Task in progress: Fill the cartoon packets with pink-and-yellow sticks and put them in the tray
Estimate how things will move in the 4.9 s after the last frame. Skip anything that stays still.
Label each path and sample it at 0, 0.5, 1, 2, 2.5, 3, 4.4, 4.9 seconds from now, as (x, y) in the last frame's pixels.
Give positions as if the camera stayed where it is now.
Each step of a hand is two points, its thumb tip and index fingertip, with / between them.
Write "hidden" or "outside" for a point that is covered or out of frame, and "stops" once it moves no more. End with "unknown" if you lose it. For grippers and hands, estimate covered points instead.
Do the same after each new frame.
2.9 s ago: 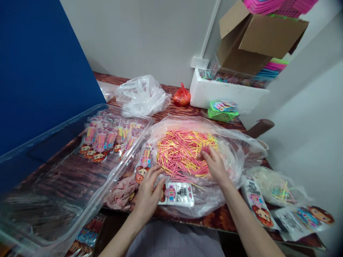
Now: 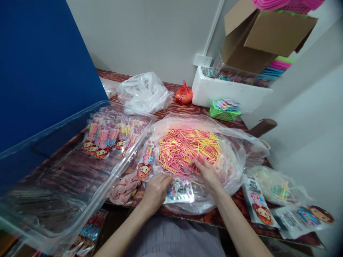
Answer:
cartoon packet: (175, 191) (175, 191) (176, 195) (163, 196) (163, 192) (163, 186) (160, 188) (163, 192)
bunch of pink and yellow sticks: (197, 163) (188, 186) (192, 183) (188, 157) (189, 164) (189, 167) (183, 173) (186, 169)
left hand: (169, 182)/(174, 179) (165, 177)/(168, 175) (167, 178)/(170, 178) (170, 181)/(169, 183) (167, 180)/(166, 182) (163, 176)/(165, 177) (162, 178)/(164, 178) (166, 180)/(168, 180)
right hand: (194, 160)/(192, 164) (185, 185)/(182, 189) (190, 182)/(184, 183) (190, 157)/(187, 157) (189, 164)/(183, 163) (188, 168)/(182, 168) (183, 171)/(177, 171) (184, 168)/(180, 169)

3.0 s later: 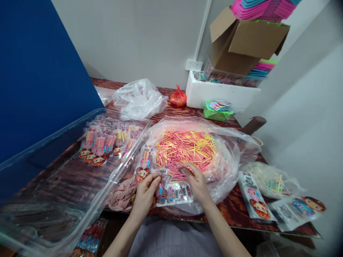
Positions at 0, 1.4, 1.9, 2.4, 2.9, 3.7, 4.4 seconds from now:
cartoon packet: (159, 187) (158, 190) (161, 193) (162, 195) (166, 195) (154, 185) (144, 158)
bunch of pink and yellow sticks: (185, 168) (180, 173) (182, 170) (183, 171) (182, 162) (159, 175) hidden
left hand: (160, 178)/(163, 179) (160, 181)/(162, 180) (163, 182)/(166, 182) (165, 182)/(168, 184) (172, 180)/(173, 183) (157, 171)/(158, 169) (149, 161)/(143, 150)
right hand: (184, 168)/(178, 169) (179, 172)/(174, 172) (180, 169)/(177, 170) (182, 170)/(178, 169) (185, 154)/(183, 155) (171, 172)/(168, 164) (198, 157)/(195, 155)

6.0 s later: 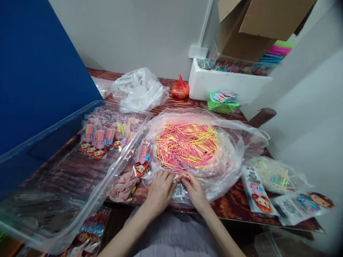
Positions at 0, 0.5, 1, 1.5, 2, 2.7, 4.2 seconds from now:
cartoon packet: (177, 190) (177, 190) (175, 188) (161, 173) (159, 185) (159, 186) (167, 189)
bunch of pink and yellow sticks: (182, 176) (185, 178) (187, 180) (187, 180) (186, 178) (190, 143) (177, 166)
left hand: (176, 183)/(177, 181) (175, 183)/(175, 178) (174, 175)/(172, 178) (162, 161)/(160, 168) (163, 165)/(159, 171) (162, 169)/(160, 178) (169, 176)/(173, 177)
right hand: (181, 178)/(178, 180) (184, 178)/(177, 178) (185, 180)/(178, 178) (185, 180)/(179, 178) (185, 179)/(180, 180) (188, 147)/(187, 147) (177, 165)/(173, 160)

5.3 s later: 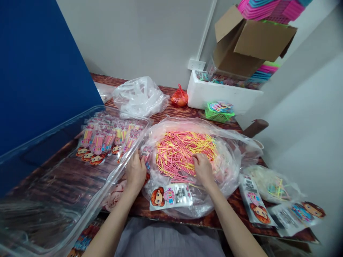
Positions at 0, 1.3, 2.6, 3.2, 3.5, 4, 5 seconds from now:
cartoon packet: (144, 161) (141, 168) stops
bunch of pink and yellow sticks: hidden (194, 142) (182, 162) (190, 186) (189, 187) (190, 188) (191, 191)
left hand: (144, 157)/(140, 148) (164, 167)/(165, 159) (181, 154)/(181, 150) (191, 190)/(195, 171) (178, 188)/(180, 173) (187, 206)/(192, 186) (173, 185)/(174, 189)
right hand: (195, 157)/(191, 157) (193, 142)/(191, 145) (181, 163)/(182, 167) (184, 186)/(176, 183) (185, 187)/(181, 186) (182, 193)/(177, 186) (186, 189)/(180, 189)

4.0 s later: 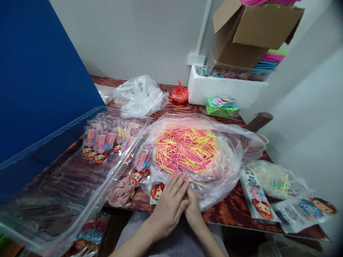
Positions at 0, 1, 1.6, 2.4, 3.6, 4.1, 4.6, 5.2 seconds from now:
cartoon packet: (159, 191) (159, 191) (172, 192) (156, 183) (166, 190) (165, 190) (168, 192) (170, 192)
bunch of pink and yellow sticks: (187, 183) (189, 185) (190, 185) (188, 153) (184, 163) (185, 168) (192, 163) (180, 170)
left hand: (185, 200)/(189, 180) (172, 180)/(173, 184) (169, 176)/(170, 182) (158, 174)/(162, 175) (170, 177)/(170, 187) (166, 178)/(167, 187) (169, 181)/(171, 189) (170, 180)/(175, 180)
right hand: (180, 187)/(175, 181) (184, 184)/(178, 184) (184, 184)/(178, 185) (188, 158)/(184, 158) (184, 159)/(182, 159) (184, 163)/(184, 162) (191, 157)/(191, 158) (178, 169)/(177, 168)

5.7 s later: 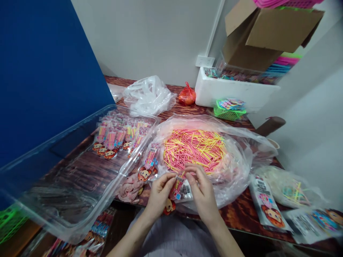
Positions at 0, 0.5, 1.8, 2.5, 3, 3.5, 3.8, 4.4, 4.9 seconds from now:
cartoon packet: (175, 191) (152, 162) stops
bunch of pink and yellow sticks: hidden hidden hidden (200, 153) (188, 170) (186, 171) (189, 181) (193, 183) (195, 184)
left hand: (176, 178)/(178, 178) (151, 155)/(153, 154) (158, 164)/(160, 157) (171, 167)/(174, 161) (180, 167)/(179, 154) (188, 174)/(191, 159) (189, 185)/(194, 171) (185, 191)/(185, 181) (181, 182)/(182, 183)
right hand: (186, 174)/(181, 174) (186, 175)/(182, 170) (197, 149)/(195, 149) (195, 151)/(197, 156) (187, 175)/(189, 176) (183, 179)/(182, 182) (185, 184)/(180, 184) (190, 182)/(185, 183) (191, 183)/(185, 182)

